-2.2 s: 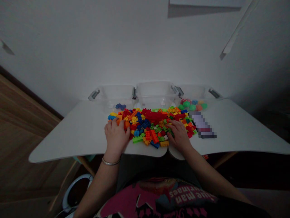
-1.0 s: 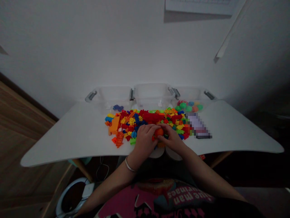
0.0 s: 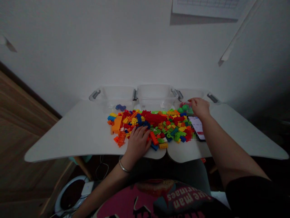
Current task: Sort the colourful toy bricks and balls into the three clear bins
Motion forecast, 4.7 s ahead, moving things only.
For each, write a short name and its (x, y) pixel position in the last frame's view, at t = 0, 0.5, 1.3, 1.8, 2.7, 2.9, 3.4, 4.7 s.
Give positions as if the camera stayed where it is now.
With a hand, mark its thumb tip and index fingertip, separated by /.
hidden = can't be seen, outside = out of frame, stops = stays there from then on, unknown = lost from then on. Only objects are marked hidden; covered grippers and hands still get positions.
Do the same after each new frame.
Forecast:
large red toy piece: (155, 118) (155, 118) (155, 117) (162, 115) (164, 129) (163, 130) (126, 96) (126, 106)
left hand: (150, 138)/(151, 132) (150, 139)/(151, 132) (150, 138)/(152, 132) (151, 138)/(151, 131) (152, 129)/(159, 121) (152, 131)/(162, 126) (123, 100)/(121, 98) (123, 95)/(125, 93)
right hand: (192, 101)/(188, 102) (189, 100)/(185, 97) (158, 122)/(156, 114) (167, 123)/(170, 114) (170, 135)/(171, 127) (169, 134)/(170, 126) (171, 134)/(171, 125) (172, 133)/(171, 125)

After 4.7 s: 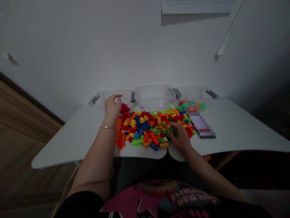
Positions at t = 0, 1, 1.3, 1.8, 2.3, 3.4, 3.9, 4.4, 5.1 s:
long blue brick: (137, 119) (137, 119) (136, 117) (118, 97) (127, 106) (129, 109) stops
yellow toy piece: (133, 122) (133, 122) (133, 122) (133, 122) (133, 122) (133, 122) (133, 122) (139, 121) (135, 117)
left hand: (119, 99)/(122, 96) (140, 125)/(139, 117) (136, 120)/(137, 116) (112, 98)/(113, 94) (124, 101)/(124, 102) (135, 118)/(136, 116) (135, 124)/(134, 118) (135, 124)/(135, 121) (132, 114)/(131, 117)

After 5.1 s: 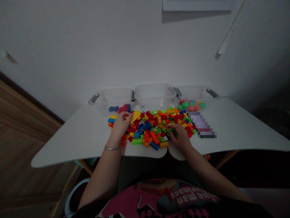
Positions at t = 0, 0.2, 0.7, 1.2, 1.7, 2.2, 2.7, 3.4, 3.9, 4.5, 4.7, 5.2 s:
yellow toy piece: (135, 116) (132, 108) (119, 98) (120, 102) (121, 106) stops
small orange toy piece: hidden hidden hidden hidden hidden (133, 117) (133, 117) (131, 116) (116, 98) (123, 97) (127, 106) (127, 107)
left hand: (132, 114)/(131, 116) (129, 110)/(127, 108) (116, 99)/(117, 94) (121, 101)/(121, 103) (128, 104)/(126, 96) (131, 120)/(127, 119) (134, 123)/(128, 120) (133, 120)/(129, 119) (119, 102)/(115, 101) (121, 99)/(118, 97) (121, 100)/(120, 103) (123, 101)/(123, 101)
right hand: (171, 131)/(167, 128) (171, 132)/(167, 127) (171, 131)/(167, 130) (171, 132)/(167, 132) stops

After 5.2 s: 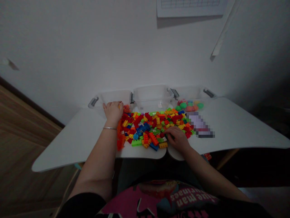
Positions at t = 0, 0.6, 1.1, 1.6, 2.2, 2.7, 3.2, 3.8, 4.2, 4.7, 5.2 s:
small red toy piece: hidden hidden (125, 118) (125, 118) (126, 117) (127, 118) (119, 103) (122, 102) (126, 109) stops
left hand: (121, 104)/(121, 103) (123, 107)/(118, 98) (125, 120)/(124, 115) (126, 121)/(124, 113) (128, 121)/(124, 114) (129, 121)/(125, 116) (120, 107)/(115, 100) (120, 101)/(122, 99) (121, 100)/(125, 98) (139, 119)/(138, 117) (140, 123)/(138, 117)
right hand: (168, 134)/(164, 135) (167, 134)/(163, 135) (169, 135)/(165, 136) (166, 132)/(163, 131) (169, 128)/(166, 125) (171, 130)/(167, 128) (170, 132)/(166, 129) stops

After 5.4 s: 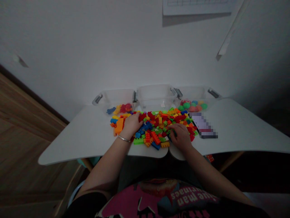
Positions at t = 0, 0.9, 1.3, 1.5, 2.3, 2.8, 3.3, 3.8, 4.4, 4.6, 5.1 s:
small red toy piece: (142, 117) (123, 94) (125, 104) (125, 105) (125, 108) (125, 108) (125, 108) (125, 108) hidden hidden hidden
small red toy piece: hidden (153, 115) (153, 115) (153, 115) (153, 115) (154, 115) (152, 113) (146, 112) (120, 91) (116, 93) (125, 107)
left hand: (143, 121)/(140, 116) (123, 98)/(123, 93) (123, 100)/(125, 101) (125, 99)/(124, 97) (153, 116)/(155, 115) (153, 117)/(155, 115) (153, 117)/(152, 114) (151, 113)/(149, 113) (119, 91)/(114, 86) (119, 93)/(116, 89) (121, 98)/(121, 100)

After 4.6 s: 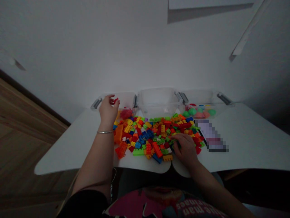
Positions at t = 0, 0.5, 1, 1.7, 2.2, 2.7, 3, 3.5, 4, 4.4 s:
small red toy piece: (115, 101) (125, 113) stops
large light-orange toy piece: (118, 133) (118, 133) (118, 133) (118, 133) (118, 133) (122, 130) (123, 131) (122, 126) (133, 128) (161, 135)
left hand: (118, 100)/(115, 96) (120, 105)/(121, 106) (118, 138)/(115, 133) (125, 137)/(117, 135) (127, 137)/(119, 135) (127, 137)/(122, 133) (128, 137)/(122, 129) (124, 133)/(119, 125) (124, 134)/(125, 129) (150, 134)/(149, 129)
right hand: (175, 141)/(171, 138) (175, 142)/(171, 140) (175, 143)/(171, 140) (176, 143)/(171, 141) (176, 144)/(171, 141) (176, 144)/(171, 142) (176, 146)/(171, 143) (176, 147)/(171, 144) (176, 145)/(171, 139) (174, 134)/(170, 128)

